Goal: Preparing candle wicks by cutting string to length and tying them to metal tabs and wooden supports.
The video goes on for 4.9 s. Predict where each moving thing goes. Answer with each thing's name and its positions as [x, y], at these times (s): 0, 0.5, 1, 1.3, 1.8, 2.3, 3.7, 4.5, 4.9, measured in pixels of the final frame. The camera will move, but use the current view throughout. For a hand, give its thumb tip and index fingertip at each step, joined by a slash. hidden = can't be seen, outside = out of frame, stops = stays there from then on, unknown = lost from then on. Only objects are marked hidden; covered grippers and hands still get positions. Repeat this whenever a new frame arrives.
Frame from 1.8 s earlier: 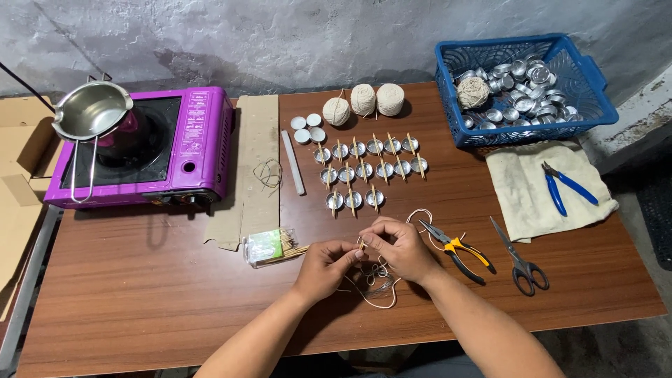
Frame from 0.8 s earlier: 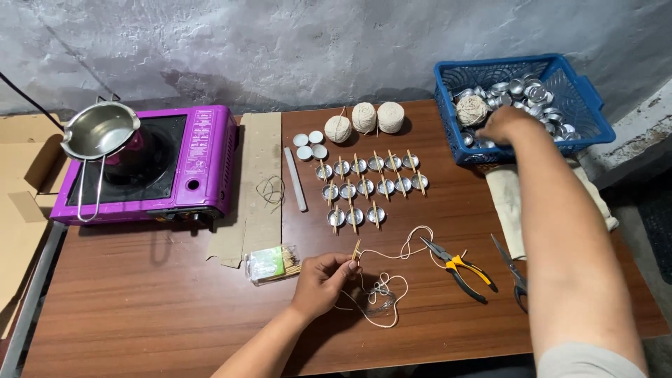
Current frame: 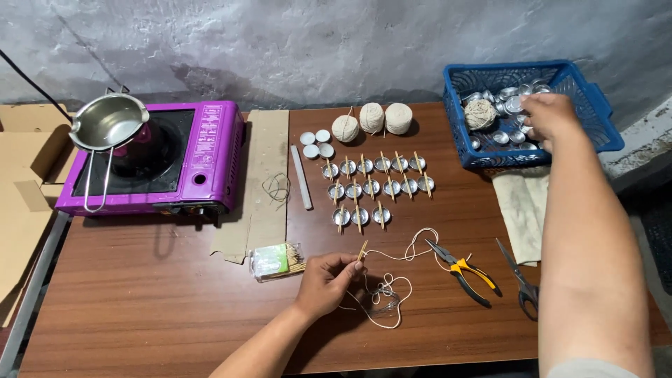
toothpick wick holder: [362, 252] [363, 253] [361, 252] [360, 253] [358, 250] [354, 249] [403, 215] stops
aluminium tealight cup: [514, 104] [520, 106] [430, 171] [402, 214] stops
left hand: [360, 266]/[365, 267] [361, 265]/[365, 265] [360, 266]/[365, 265] [360, 263]/[363, 259] [361, 261]/[362, 258] [357, 263]/[361, 260] [366, 274]/[365, 259] [368, 308]/[366, 286] [378, 316]/[381, 287]
right hand: [522, 101]/[522, 100] [527, 97]/[527, 96] [435, 180]/[434, 176] [407, 225]/[405, 221] [404, 236]/[401, 226] [354, 274]/[349, 277] [404, 230]/[409, 237] [402, 252]/[396, 248] [421, 246]/[416, 234]

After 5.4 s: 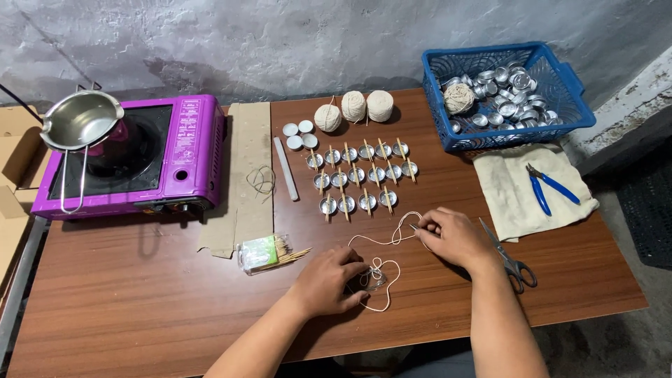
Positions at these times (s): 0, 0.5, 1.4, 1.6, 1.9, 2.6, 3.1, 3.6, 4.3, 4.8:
yellow-handled needle-nose pliers: [436, 233] [453, 236] stops
coil of thin wire: [370, 280] [359, 265] [339, 243] stops
length of white string: [377, 268] [377, 268] [377, 268] [377, 268] [379, 252] [375, 276] [370, 273] [365, 272] [359, 277] [360, 277]
pair of wooden toothpicks: hidden hidden hidden hidden hidden hidden hidden hidden [299, 249] [292, 215]
left hand: [367, 295]/[367, 267] [362, 279]/[357, 254] [346, 262]/[332, 233] [334, 257]/[335, 236] [311, 249]/[317, 249] [363, 262]/[366, 254] [360, 261]/[362, 250] [299, 232]/[298, 228] [300, 252]/[299, 250] [292, 215]/[293, 209]
right hand: [419, 232]/[421, 232] [436, 219]/[438, 215] [414, 230]/[418, 233] [377, 247]/[384, 247] [342, 288]/[359, 295] [366, 257]/[362, 254] [366, 254]/[359, 247] [365, 253]/[360, 248] [358, 258]/[355, 253] [366, 257]/[357, 250]

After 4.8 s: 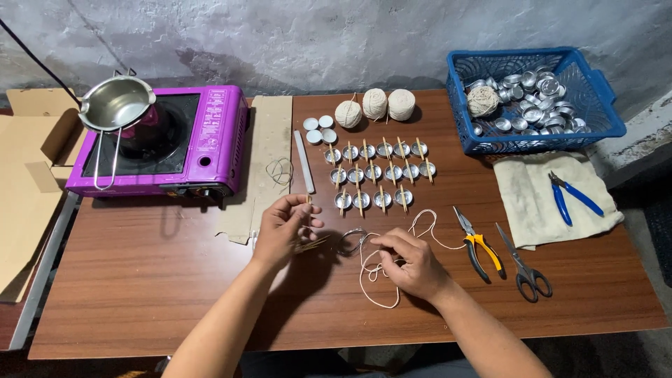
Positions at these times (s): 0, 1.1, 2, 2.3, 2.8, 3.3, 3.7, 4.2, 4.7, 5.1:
length of white string: [374, 270] [382, 267] stops
pair of wooden toothpicks: [309, 207] [351, 270] [379, 246] [379, 247] [377, 245] [376, 245] [378, 246] [375, 246] [374, 241] [372, 239]
left hand: [308, 206]/[310, 200] [351, 278]/[354, 270] [379, 256]/[375, 239] [380, 256]/[377, 229] [375, 252]/[377, 228] [379, 252]/[383, 239] [379, 251]/[384, 233] [379, 253]/[379, 248] [380, 248]/[377, 243] [374, 247]/[373, 235]
right hand: [379, 252]/[371, 245] [391, 253]/[386, 250] [389, 240]/[385, 235] [385, 242]/[382, 237] [383, 244]/[379, 237] [381, 249]/[378, 241] [380, 252]/[380, 243] [382, 253]/[382, 245] [382, 254]/[379, 244] [380, 253]/[376, 233]

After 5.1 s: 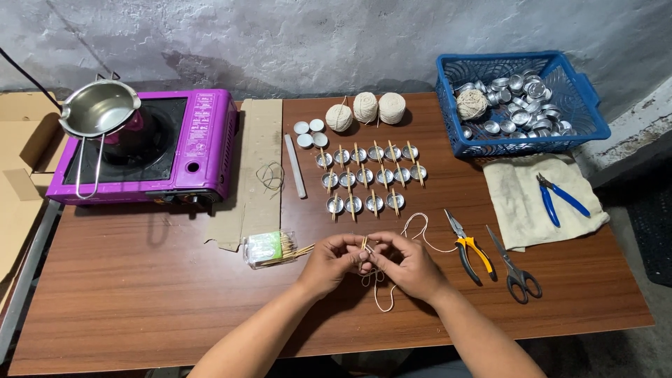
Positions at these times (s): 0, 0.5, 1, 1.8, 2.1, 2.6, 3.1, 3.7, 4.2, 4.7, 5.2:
pair of wooden toothpicks: [364, 245] [367, 246] [367, 247] [373, 254] [373, 259] [376, 253] [374, 251] stops
left hand: [367, 253]/[366, 240] [371, 255]/[361, 246] [371, 255]/[361, 246] [372, 262]/[364, 253] [374, 264]/[366, 253] [373, 258]/[377, 255] [373, 259]/[377, 258] stops
right hand: [373, 259]/[368, 239] [375, 248]/[370, 242] [379, 251]/[369, 249] [376, 258]/[369, 249] [375, 258]/[371, 257] [380, 247]/[374, 251] [371, 251]/[366, 256] [373, 252]/[373, 257] [375, 250]/[377, 258] stops

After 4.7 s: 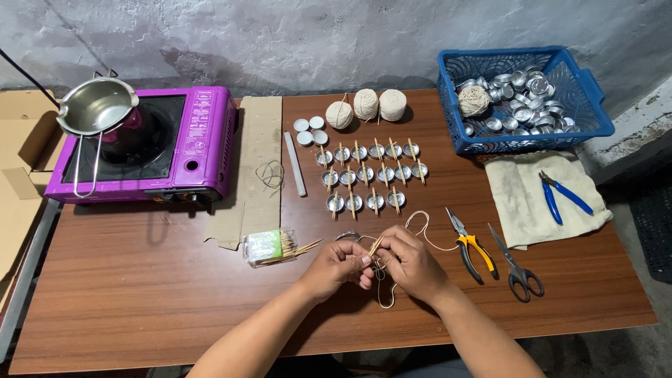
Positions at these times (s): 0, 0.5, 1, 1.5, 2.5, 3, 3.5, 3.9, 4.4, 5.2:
coil of thin wire: [348, 237] [348, 237] [348, 237] [348, 237] [348, 237] [348, 237] [349, 241] [356, 243] [354, 251] [357, 254]
length of white string: [380, 270] [381, 270] [381, 268] [382, 268] [381, 267] [381, 268] [370, 274] [366, 275] stops
pair of wooden toothpicks: [375, 247] [375, 246] [376, 250] [377, 253] [376, 257] [375, 257] [340, 243] [339, 240] [333, 235] [332, 234]
left hand: [372, 257]/[373, 258] [370, 257]/[372, 257] [374, 259]/[376, 258] [377, 261]/[379, 260] [375, 264]/[379, 265] [372, 264]/[375, 266] [333, 254]/[338, 258] [333, 250]/[340, 254] [327, 246]/[334, 251] [326, 246]/[333, 250]
right hand: [377, 249]/[380, 254] [378, 249]/[381, 254] [383, 244]/[376, 250] [380, 245]/[379, 253] [376, 249]/[371, 252] [377, 248]/[370, 251] [363, 255]/[360, 248] [358, 259]/[357, 253] [362, 257]/[361, 244] [358, 260]/[358, 239]

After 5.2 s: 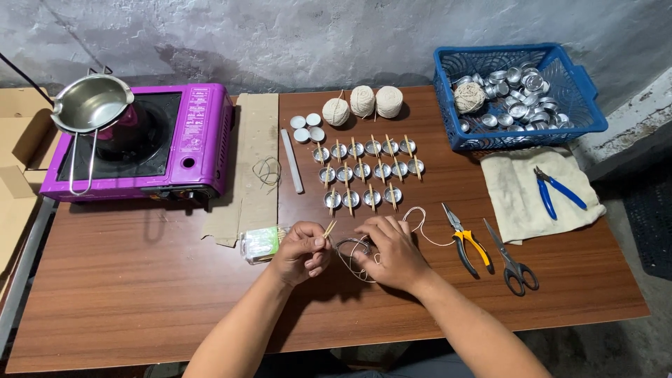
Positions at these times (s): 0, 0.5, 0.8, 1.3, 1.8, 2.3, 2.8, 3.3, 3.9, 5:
coil of thin wire: [354, 250] [358, 254] [362, 256] [364, 260] [363, 261] [366, 262] [366, 261] [363, 298] [366, 345] [362, 276]
length of white string: [361, 272] [362, 273] [371, 267] [373, 269] [374, 270] [378, 265] [378, 265] [375, 300] [375, 338] [375, 281]
pair of wooden toothpicks: [329, 230] [334, 233] [338, 233] [349, 230] [355, 231] [363, 238] [366, 242] [360, 280] [363, 322] [365, 253]
left hand: [323, 242]/[330, 246] [329, 244]/[332, 248] [333, 244]/[335, 248] [351, 241]/[352, 243] [358, 240]/[360, 243] [363, 249]/[365, 251] [364, 254]/[365, 256] [357, 283]/[357, 292] [364, 329]/[363, 335] [360, 259]/[362, 262]
right hand: [355, 256]/[355, 235] [342, 244]/[337, 243] [360, 240]/[352, 236] [365, 238]/[358, 230] [367, 242]/[360, 239] [379, 241]/[375, 234] [383, 236]/[381, 231] [369, 273]/[362, 264] [368, 318]/[366, 320] [369, 256]/[367, 240]

